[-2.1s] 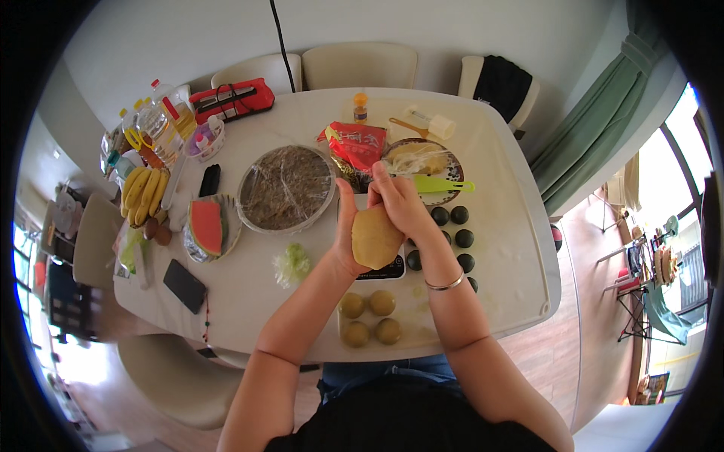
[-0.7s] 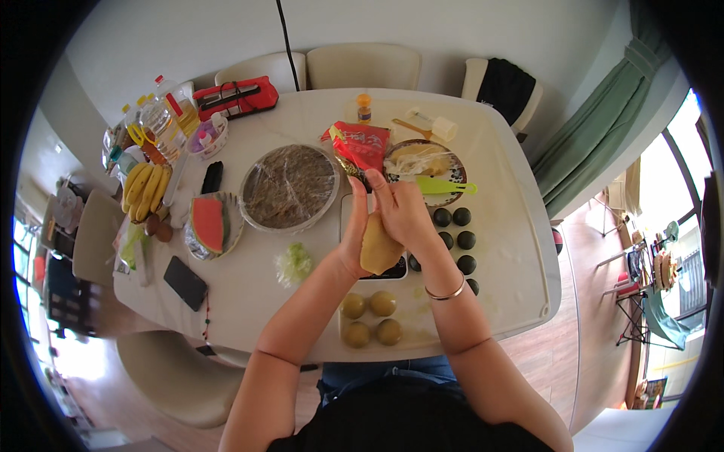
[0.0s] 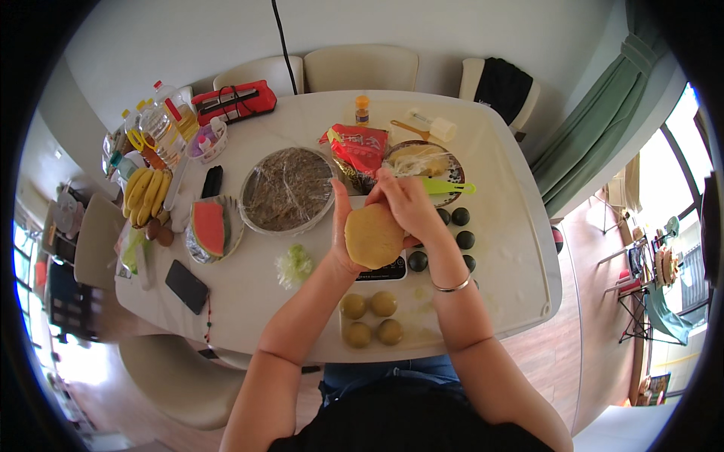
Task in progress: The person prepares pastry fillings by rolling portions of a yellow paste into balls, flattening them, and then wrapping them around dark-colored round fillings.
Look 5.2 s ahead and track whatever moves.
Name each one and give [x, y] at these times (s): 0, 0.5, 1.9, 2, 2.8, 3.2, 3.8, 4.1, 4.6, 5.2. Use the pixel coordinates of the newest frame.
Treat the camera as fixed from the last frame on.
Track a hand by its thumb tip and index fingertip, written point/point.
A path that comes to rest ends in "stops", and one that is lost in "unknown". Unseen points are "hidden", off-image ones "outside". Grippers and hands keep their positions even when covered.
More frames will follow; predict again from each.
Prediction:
yellow dough wrapper: [373, 236] [356, 232] [360, 227] [364, 230] [360, 238] [363, 229] [376, 232] [402, 253] [421, 266] [424, 280]
dark round filling ball: [472, 287] [472, 287] [472, 287] [472, 287] [472, 287] [472, 287] [472, 287] [472, 287] [461, 288] [454, 276]
left hand: [327, 181]/[403, 179] [306, 182]/[392, 169] [301, 179]/[384, 154] [304, 182]/[384, 157] [315, 191]/[369, 157] [308, 186]/[384, 162] [333, 180]/[398, 165] [376, 198]/[427, 199] [404, 210]/[454, 209] [409, 216]/[463, 214]
right hand: [380, 168]/[372, 200] [371, 176]/[365, 170] [454, 159]/[411, 158] [418, 165]/[391, 162] [363, 188]/[363, 172] [390, 178]/[383, 165] [541, 165]/[517, 159] [494, 248]/[489, 250] [454, 296]/[465, 275] [437, 291]/[460, 256]

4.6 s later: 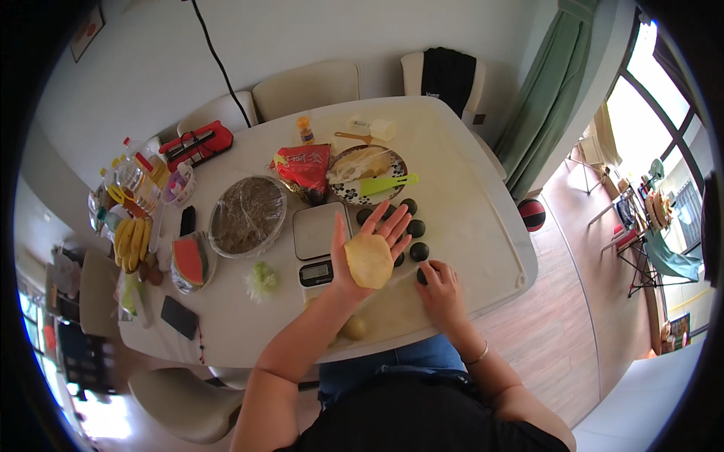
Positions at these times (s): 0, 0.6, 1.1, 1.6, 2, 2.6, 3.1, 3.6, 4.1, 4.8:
yellow dough wrapper: [369, 260] [368, 271] [383, 227] [380, 223] [377, 230] [375, 237] [380, 219] [348, 227] [326, 232] [315, 214]
dark round filling ball: [423, 276] [388, 261] hidden hidden hidden hidden hidden [341, 226] [319, 232] [309, 217]
left hand: [340, 211]/[392, 201] [338, 216]/[397, 204] [385, 182]/[371, 178] [369, 168]/[370, 173] [371, 178]/[372, 190] [354, 186]/[382, 191] [346, 204]/[364, 203] [350, 214]/[340, 196] [343, 223]/[311, 185] [329, 205]/[310, 167]
right hand: [421, 285]/[426, 263] [382, 280]/[393, 243] [388, 237]/[387, 216] [390, 229]/[388, 212] [386, 228]/[377, 217] [397, 223]/[376, 221] [384, 225]/[392, 207] [388, 223]/[360, 211] [396, 208]/[347, 188] [357, 224]/[325, 181]

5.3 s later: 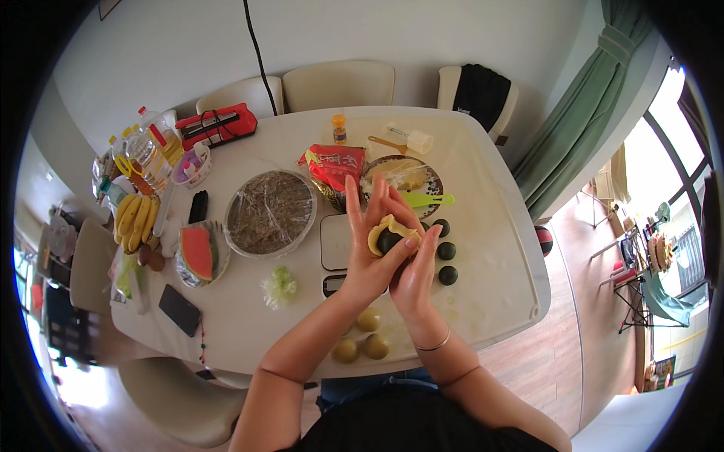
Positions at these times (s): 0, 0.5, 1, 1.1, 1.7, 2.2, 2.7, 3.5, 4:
yellow dough wrapper: [393, 237] [389, 232] [411, 226] [396, 222] [395, 225] [398, 227] [419, 237] [407, 236] [418, 230]
dark round filling ball: [389, 242] [384, 236] [412, 224] [394, 223] [395, 226] [398, 230] [418, 240] [407, 238] [421, 231]
left hand: [412, 238]/[353, 176] [409, 231]/[374, 176] [413, 229]/[391, 189] [406, 222]/[387, 190] [400, 218]/[393, 198] [409, 221]/[413, 212] [411, 222]/[420, 218] [417, 231]/[423, 227] [416, 228]/[423, 223]
right hand: [441, 225]/[390, 203] [442, 219]/[387, 216] [443, 218]/[408, 204] [438, 218]/[405, 200] [442, 215]/[399, 196] [439, 211]/[390, 216] [456, 217]/[408, 224] [453, 217]/[399, 225] [458, 214]/[412, 213]

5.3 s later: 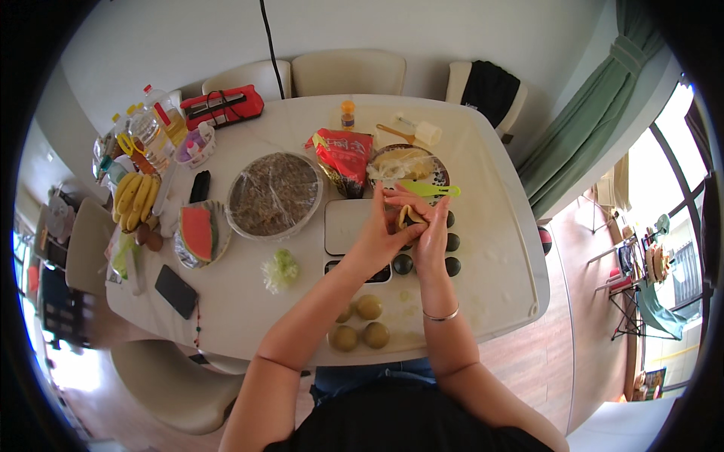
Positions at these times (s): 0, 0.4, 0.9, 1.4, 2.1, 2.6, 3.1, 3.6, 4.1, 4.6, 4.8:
yellow dough wrapper: [408, 221] [404, 225] [410, 218] [424, 221] [408, 228] [412, 225] [410, 228] [407, 236] [419, 227] [412, 225] [417, 228]
dark round filling ball: [411, 223] [405, 226] [411, 221] [427, 223] [411, 228] [420, 227] [412, 226] [418, 223] [423, 221] [414, 218] [420, 225]
left hand: [418, 225]/[385, 185] [421, 223]/[422, 213] [413, 213]/[420, 204] [418, 217]/[426, 207] [421, 217]/[425, 213] [414, 214]/[424, 208] [415, 221]/[426, 213] [406, 211]/[423, 209] stops
right hand: [454, 196]/[396, 203] [451, 204]/[395, 214] [452, 205]/[406, 203] [461, 209]/[413, 208] [452, 206]/[405, 221] [448, 208]/[403, 208] [453, 208]/[397, 218] [439, 200]/[397, 209] [453, 196]/[402, 209] [451, 203]/[398, 207] [446, 204]/[401, 214]

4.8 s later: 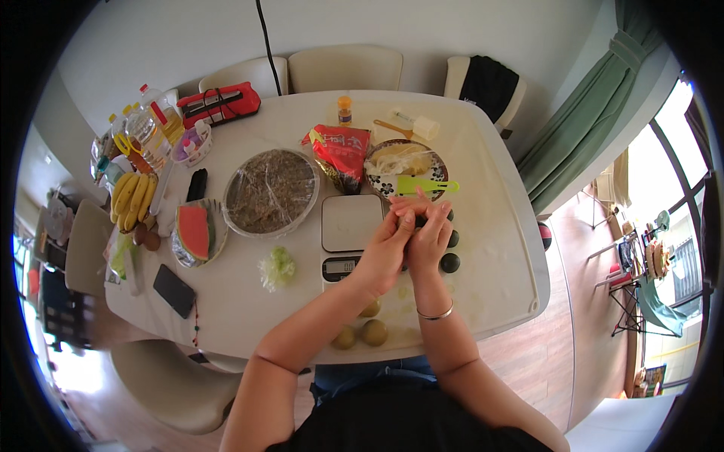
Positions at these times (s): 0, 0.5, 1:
yellow dough wrapper: [416, 224] [404, 221] [396, 215]
dark round filling ball: [419, 221] [411, 219] [403, 215]
left hand: [401, 204]/[421, 200] [354, 188]/[409, 191] [364, 193]/[398, 185]
right hand: [445, 199]/[400, 210] [384, 214]/[386, 205] [379, 214]/[389, 188]

